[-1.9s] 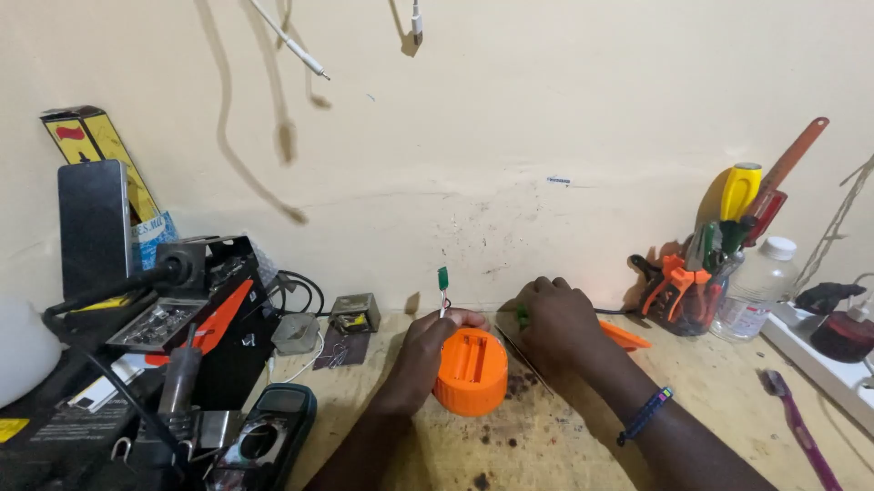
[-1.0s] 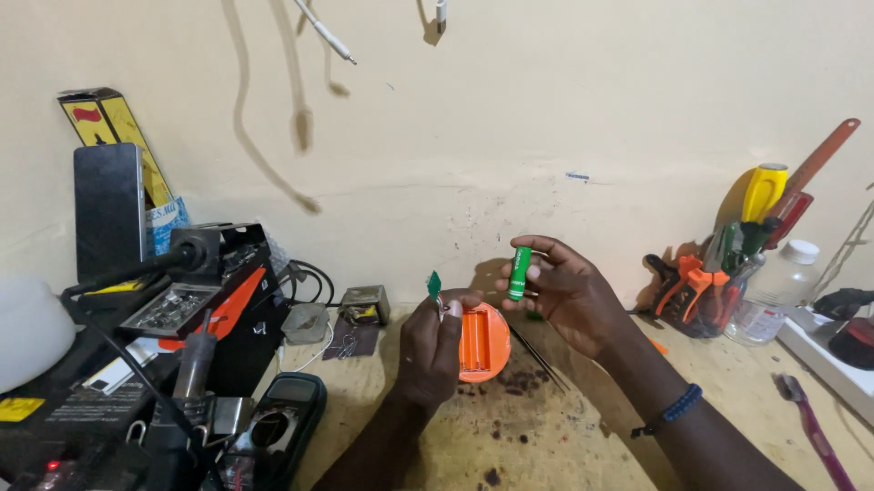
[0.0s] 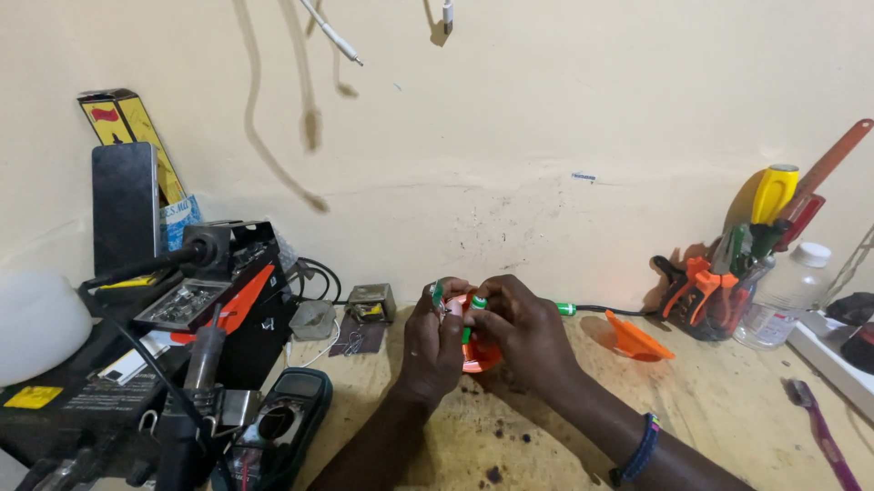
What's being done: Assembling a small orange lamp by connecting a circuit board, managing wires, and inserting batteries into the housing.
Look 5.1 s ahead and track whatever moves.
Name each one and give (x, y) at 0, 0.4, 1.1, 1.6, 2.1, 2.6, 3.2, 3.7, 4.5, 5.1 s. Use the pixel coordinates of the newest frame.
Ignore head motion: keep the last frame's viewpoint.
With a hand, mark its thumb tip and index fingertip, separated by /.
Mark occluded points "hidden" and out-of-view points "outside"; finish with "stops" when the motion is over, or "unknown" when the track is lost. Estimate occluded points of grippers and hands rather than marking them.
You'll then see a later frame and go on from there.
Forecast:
orange lamp housing: (479, 351) (475, 349) (472, 339) (467, 336) (478, 330) (481, 332) (478, 328) (475, 330) stops
green cylindrical battery: (472, 318) (466, 343) hidden hidden (465, 331) (467, 333) (463, 330) (464, 337) hidden hidden
green cylindrical battery: (561, 310) (561, 310) (561, 310) (561, 310) (546, 295) (536, 285) (507, 270) (489, 300) hidden hidden
right hand: (469, 317)/(473, 297) (466, 315)/(463, 305) (472, 327)/(470, 328) (459, 368)/(452, 333) (544, 310)/(537, 304) (544, 301)/(543, 285) (515, 279)/(510, 250) (484, 308)/(499, 283) (467, 324)/(471, 313) (454, 342)/(457, 330)

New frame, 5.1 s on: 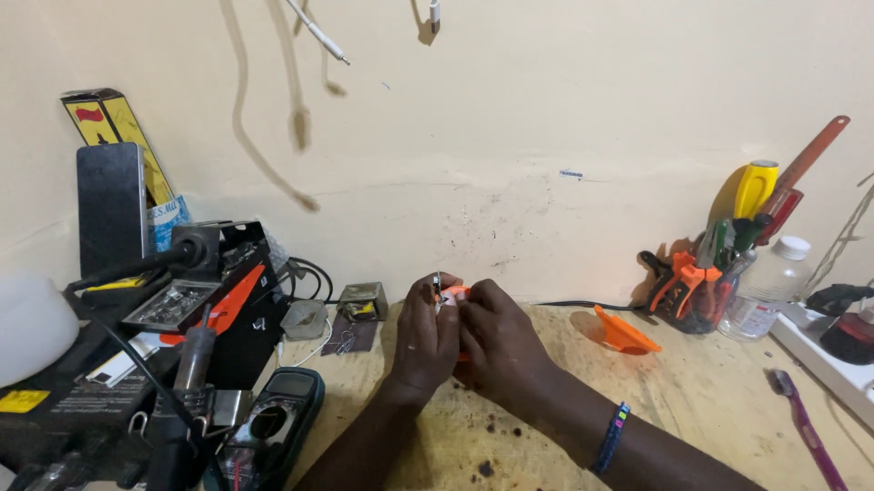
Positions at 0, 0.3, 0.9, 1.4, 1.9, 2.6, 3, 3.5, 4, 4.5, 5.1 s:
orange lamp housing: (462, 327) (460, 325) (474, 347) (475, 350) (466, 338) (466, 323) (470, 336) (464, 331) (449, 333) (424, 323) (420, 324)
small green circuit board: (437, 284) (430, 282) (459, 274) (488, 274) (491, 273) (519, 270) (521, 272) (522, 271) (517, 272) (513, 272) (510, 273)
left hand: (448, 299)/(455, 282) (442, 296)/(450, 282) (458, 297)/(472, 297) (478, 308)/(476, 290) (489, 392)/(456, 286) (477, 289)/(469, 289) (473, 287)/(467, 298) (430, 276)/(446, 292) (417, 262)/(448, 292) (393, 230)/(425, 284) (393, 254)/(436, 293)
right hand: (445, 339)/(448, 327) (450, 336)/(453, 323) (469, 291)/(465, 268) (476, 280)/(469, 276) (489, 283)/(481, 270) (525, 270)/(521, 261) (528, 272)/(523, 263) (532, 271)/(527, 263) (528, 273)/(522, 265) (513, 280)/(509, 266) (514, 275)/(508, 266)

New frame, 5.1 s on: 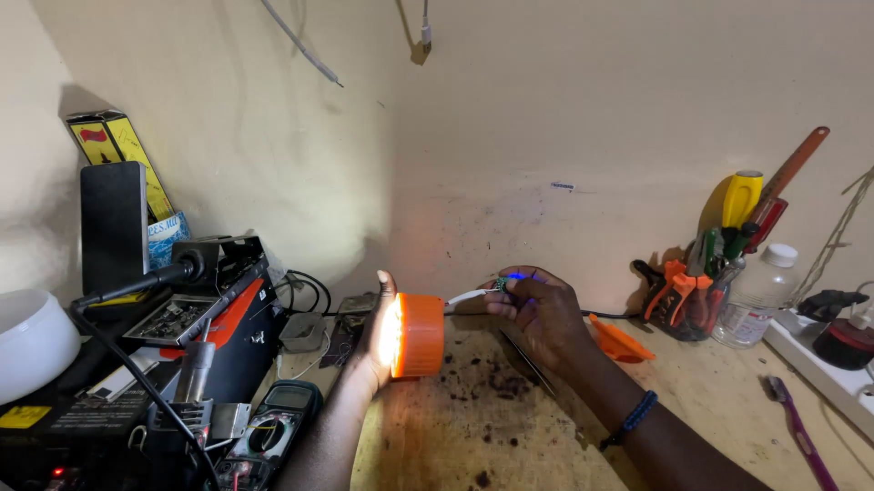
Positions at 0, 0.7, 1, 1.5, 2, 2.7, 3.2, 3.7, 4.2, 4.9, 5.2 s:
orange lamp housing: (417, 336) (415, 337) (415, 336) (418, 338) (418, 338) (414, 339) (432, 348) (444, 356) (466, 349) (467, 357) (471, 368)
small green circuit board: (505, 284) (508, 282) (507, 282) (504, 283) (504, 284) (506, 283) (509, 279) (514, 278) (526, 263) (513, 269) (492, 291)
left hand: (389, 267)/(433, 305) (386, 267)/(424, 312) (386, 268)/(429, 310) (389, 268)/(431, 311) (382, 265)/(440, 309) (377, 266)/(423, 318) (398, 277)/(407, 315) (412, 285)/(441, 313) (441, 307)/(451, 314) (437, 322)/(451, 331) (444, 336)/(449, 336)
right hand: (508, 286)/(503, 277) (514, 295)/(504, 271) (513, 290)/(503, 271) (509, 282)/(505, 272) (507, 282)/(503, 273) (514, 297)/(503, 271) (505, 296)/(501, 266) (503, 292)/(503, 265) (513, 275)/(510, 254) (502, 281)/(498, 266) (481, 308)/(476, 292)

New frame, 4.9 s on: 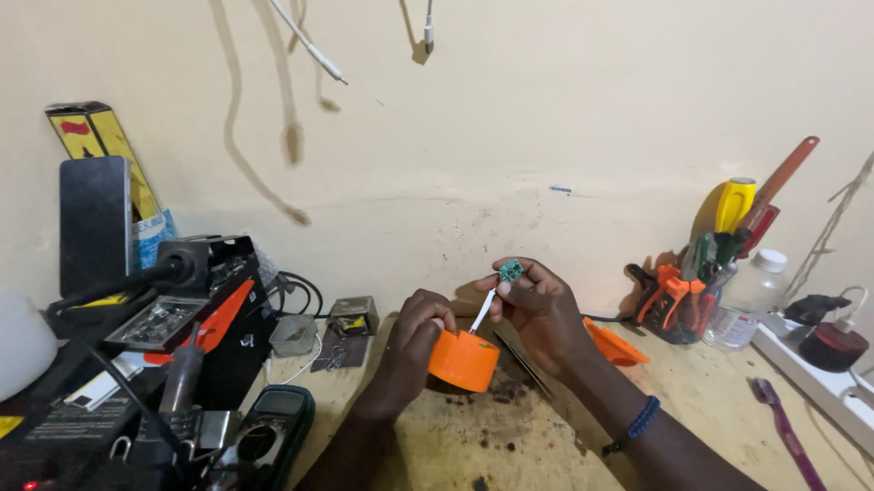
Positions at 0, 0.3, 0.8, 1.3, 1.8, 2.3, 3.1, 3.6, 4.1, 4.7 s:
small green circuit board: (511, 271) (492, 294) (414, 312) stops
orange lamp lid: (616, 345) (616, 345) (616, 345) (496, 258) (466, 283) (466, 286) (458, 282) (470, 294) (512, 288) (586, 335)
left hand: (435, 325)/(448, 334) (441, 339)/(446, 339) (424, 314)/(439, 315) (410, 271)/(428, 264) (431, 263)/(458, 275) (430, 270)/(458, 276) (424, 275)/(442, 260) (438, 281)/(465, 271) (445, 283)/(463, 272) (392, 270)/(421, 287)
right hand: (501, 284)/(496, 268) (480, 310)/(474, 295) (579, 315)/(578, 291) (519, 275)/(518, 288) (496, 310)/(487, 303) (492, 319)/(486, 309) (516, 308)/(498, 300) (497, 308)/(502, 276) (534, 289)/(533, 279) (620, 337)/(606, 316)

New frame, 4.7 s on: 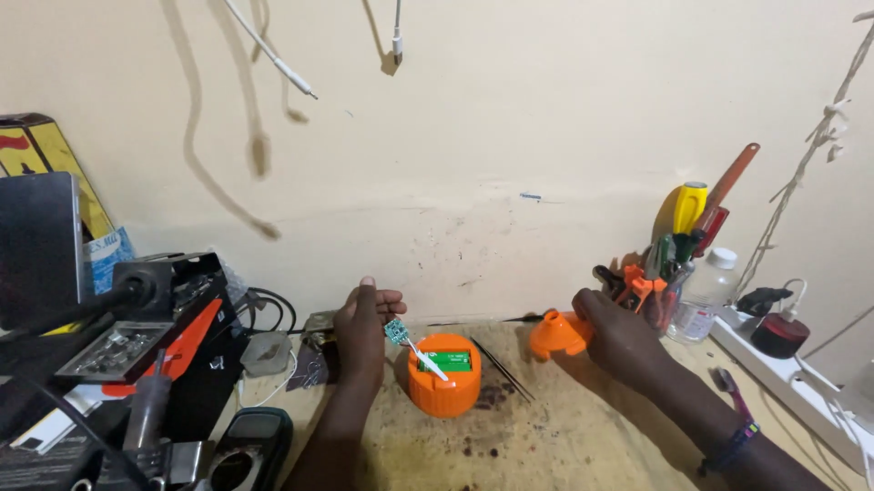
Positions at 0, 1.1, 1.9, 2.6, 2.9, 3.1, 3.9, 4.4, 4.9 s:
small green circuit board: (396, 331) (396, 331) (396, 331) (396, 331) (396, 331) (396, 331) (396, 331) (439, 318) (449, 311)
small white cylindrical cap: hidden hidden hidden (421, 247) (440, 279) (432, 270) (462, 287) (472, 287) (493, 280)
left hand: (368, 281)/(398, 297) (372, 331)/(353, 342) (400, 308)/(403, 306) (365, 285)/(375, 312) (361, 278)/(382, 300) (364, 279)/(386, 301) (369, 269)/(429, 297) (471, 318)/(461, 313) (473, 334)/(467, 318)
right hand: (592, 336)/(578, 317) (6, 262)/(23, 270) outside (409, 261)/(415, 243) (426, 284)/(421, 271) (425, 295)/(416, 253) (455, 315)/(453, 268) (464, 304)/(467, 274) (482, 294)/(482, 280)

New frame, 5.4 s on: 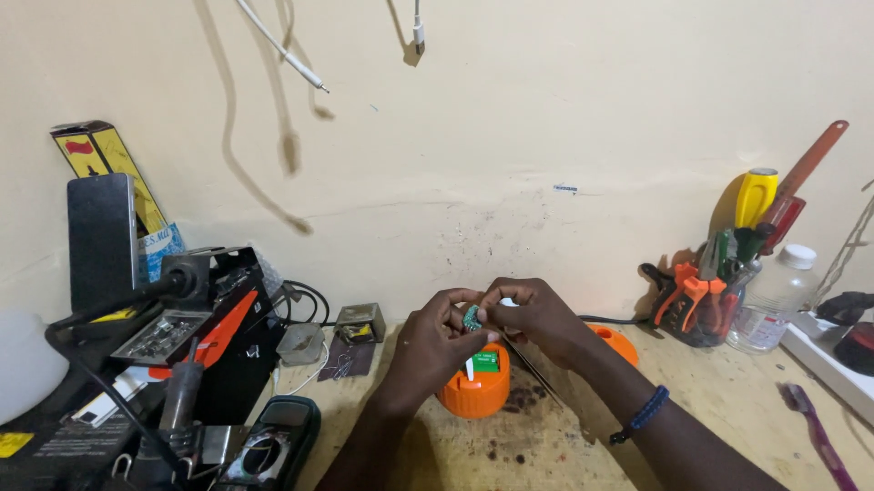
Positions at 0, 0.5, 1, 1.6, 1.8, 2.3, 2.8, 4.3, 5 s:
small green circuit board: (472, 318) (479, 297) (478, 299) (485, 304) (485, 304) (492, 310) (488, 309) (488, 307) (497, 310)
small white cylindrical cap: (507, 301) (508, 276) (514, 282) (512, 286) (509, 291) (507, 292) (502, 291) (506, 284) (522, 290)
left hand: (491, 341)/(477, 298) (481, 314)/(472, 287) (481, 315)/(471, 291) (485, 319)/(477, 294) (485, 318)/(477, 293) (495, 327)/(487, 294) (487, 323)/(482, 291) (495, 322)/(483, 301) (497, 326)/(488, 286)
right hand: (482, 313)/(482, 317) (515, 287)/(486, 261) (519, 294)/(493, 260) (515, 305)/(489, 268) (511, 308)/(487, 272) (512, 308)/(490, 269) (508, 307)/(494, 272) (511, 298)/(499, 274) (522, 306)/(514, 270)

